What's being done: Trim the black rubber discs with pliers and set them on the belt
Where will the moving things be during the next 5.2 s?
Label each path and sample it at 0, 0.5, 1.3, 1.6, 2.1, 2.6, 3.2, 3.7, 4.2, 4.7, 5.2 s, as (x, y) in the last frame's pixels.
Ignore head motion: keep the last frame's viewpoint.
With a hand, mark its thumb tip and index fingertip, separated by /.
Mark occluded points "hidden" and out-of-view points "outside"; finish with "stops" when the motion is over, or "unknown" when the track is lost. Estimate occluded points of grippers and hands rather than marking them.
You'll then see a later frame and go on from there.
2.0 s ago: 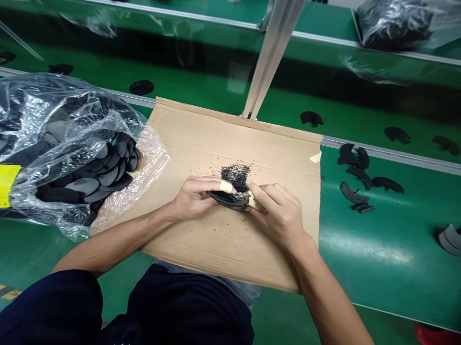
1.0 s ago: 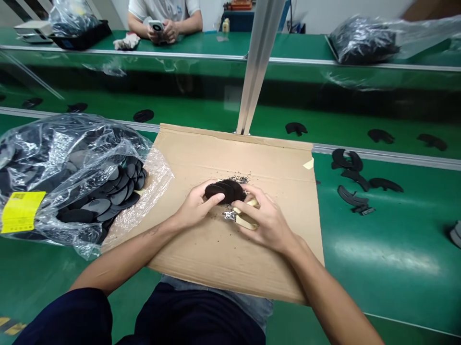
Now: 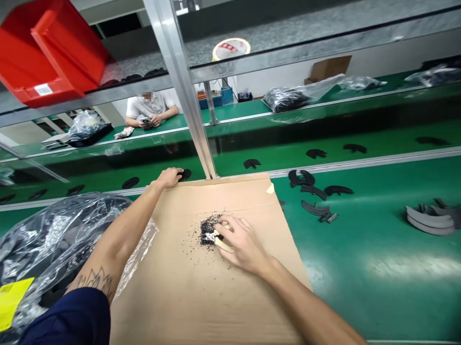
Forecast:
small pliers with cream handles: (218, 239) (214, 244) (239, 221) (235, 214) (233, 213) (230, 219) (226, 222) (226, 223) (224, 226) (222, 232) (218, 246)
black oval rubber disc: (184, 174) (170, 175) stops
black oval rubber disc: hidden hidden hidden hidden (118, 233) (191, 235) (202, 233) (202, 233) (201, 234) (201, 238) (198, 244)
black crescent rubber piece: (252, 163) (252, 163) (229, 183) (218, 219) (217, 218) (213, 228) (214, 231) (213, 231) (211, 233) hidden hidden
left hand: (182, 172)/(184, 172) (244, 173)/(250, 174) (219, 174)/(218, 174) (197, 220)/(202, 217) (117, 233)/(120, 235) (183, 233)/(183, 229) (193, 230)/(202, 218) (198, 235)/(204, 219) (202, 233)/(203, 219) (203, 238)/(204, 230) (203, 248)/(206, 231)
right hand: (220, 242)/(214, 229) (220, 245)/(215, 238) (226, 217)/(228, 212) (215, 219)/(223, 213) (213, 218)/(230, 221) (211, 226)/(218, 218) (207, 231)/(218, 226) (206, 232)/(214, 223) (203, 235)/(210, 223) (205, 237)/(211, 226) (211, 242)/(205, 244)

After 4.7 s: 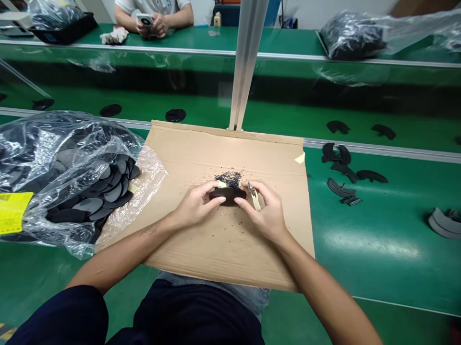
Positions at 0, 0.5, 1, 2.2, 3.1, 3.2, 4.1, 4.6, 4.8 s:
small pliers with cream handles: (254, 196) (247, 208) (243, 209) (241, 199) (242, 199) (241, 196) (251, 201) (245, 199) (245, 202)
black oval rubber disc: (225, 196) (224, 201) (221, 205) (217, 198) (218, 200) (217, 196) (223, 196) (224, 199) (224, 201)
left hand: (226, 196)/(227, 188) (228, 206)/(235, 190) (227, 206)/(231, 197) (223, 202)/(228, 194) (225, 200)/(230, 193) (224, 196)/(228, 191) (214, 193)/(226, 189) (218, 197)/(227, 193) (219, 197)/(227, 195)
right hand: (234, 197)/(239, 186) (239, 202)/(231, 203) (235, 204)/(231, 205) (238, 197)/(233, 192) (244, 193)/(238, 188) (243, 194)/(237, 187) (244, 196)/(235, 193) stops

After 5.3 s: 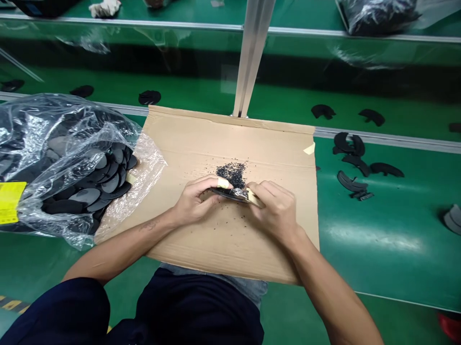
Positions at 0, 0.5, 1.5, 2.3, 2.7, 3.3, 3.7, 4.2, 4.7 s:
small pliers with cream handles: (249, 196) (250, 189) (265, 186) (233, 203) (231, 206) (279, 182) (268, 178) (267, 179) (267, 182)
black oval rubber disc: (228, 194) (230, 194) (213, 112) (160, 95) stops
black oval rubber disc: hidden hidden hidden hidden hidden hidden hidden (130, 156) (148, 147)
black crescent rubber piece: (323, 111) (323, 111) (323, 111) (323, 111) (315, 114) (270, 136) (246, 178) (246, 180) (246, 183)
left hand: (223, 193)/(231, 190) (222, 193)/(236, 183) (204, 112)/(206, 118) (301, 130)/(301, 131) (303, 126)/(309, 128) (270, 130)/(262, 127) (194, 179)/(195, 175) (129, 148)/(127, 149) (139, 145)/(141, 144)
right hand: (252, 190)/(244, 188) (253, 184)/(246, 178) (259, 182)/(254, 178) (239, 205)/(237, 196) (239, 207)/(237, 203) (267, 173)/(268, 157) (246, 179)/(252, 180) (246, 179)/(254, 184) (245, 182)/(247, 180)

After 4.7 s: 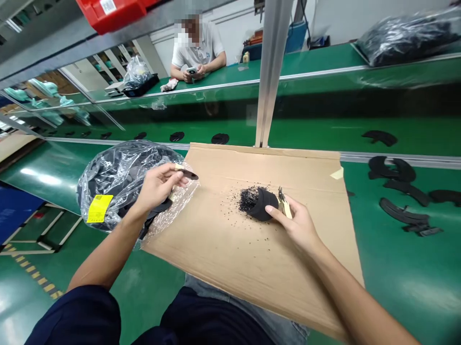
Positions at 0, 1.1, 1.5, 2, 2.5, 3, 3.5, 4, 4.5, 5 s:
small pliers with cream handles: (285, 204) (273, 210) (273, 210) (271, 215) (274, 217) (274, 224) (274, 223) (276, 222) (276, 226) (270, 233)
black oval rubber disc: (187, 173) (244, 207) (245, 209) (250, 222) (252, 212) (247, 216) (250, 213) (249, 214) (247, 217) (245, 237)
black crescent rubber piece: (264, 204) (256, 211) (257, 211) hidden hidden hidden hidden hidden hidden hidden
left hand: (183, 172)/(182, 172) (244, 202)/(247, 191) (246, 204)/(249, 194) (250, 214)/(256, 209) (252, 214)/(255, 206) (251, 217)/(257, 209) (251, 216)/(255, 209) (252, 217)/(255, 208) (245, 218)/(258, 214) (252, 226)/(251, 230)
right hand: (264, 203)/(266, 202) (253, 210)/(261, 212) (252, 211)/(257, 210) (252, 212)/(259, 214) (259, 214)/(260, 214) (262, 218)/(257, 217) (261, 218)/(257, 217) (262, 216)/(261, 216) (266, 219)/(259, 220) (259, 227)/(254, 229)

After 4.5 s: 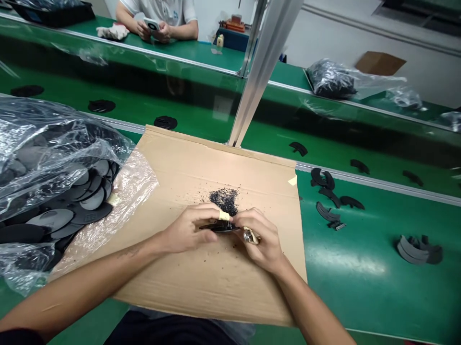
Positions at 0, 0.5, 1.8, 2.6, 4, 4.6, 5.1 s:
small pliers with cream handles: (249, 235) (242, 243) (238, 224) (236, 220) (241, 226) (244, 220) (240, 229)
black oval rubber disc: (220, 226) (217, 250) (219, 224) (216, 220) (224, 229) (222, 228) (215, 226)
left hand: (221, 232)/(231, 222) (225, 236)/(222, 239) (222, 226)/(227, 219) (224, 224)/(228, 216) (219, 225)/(229, 222) (221, 229)/(230, 222) (222, 224)/(227, 215)
right hand: (238, 227)/(232, 229) (232, 236)/(227, 240) (235, 220)/(227, 211) (239, 219)/(230, 210) (237, 218)/(230, 211) (243, 214)/(234, 212) (234, 220)/(230, 219)

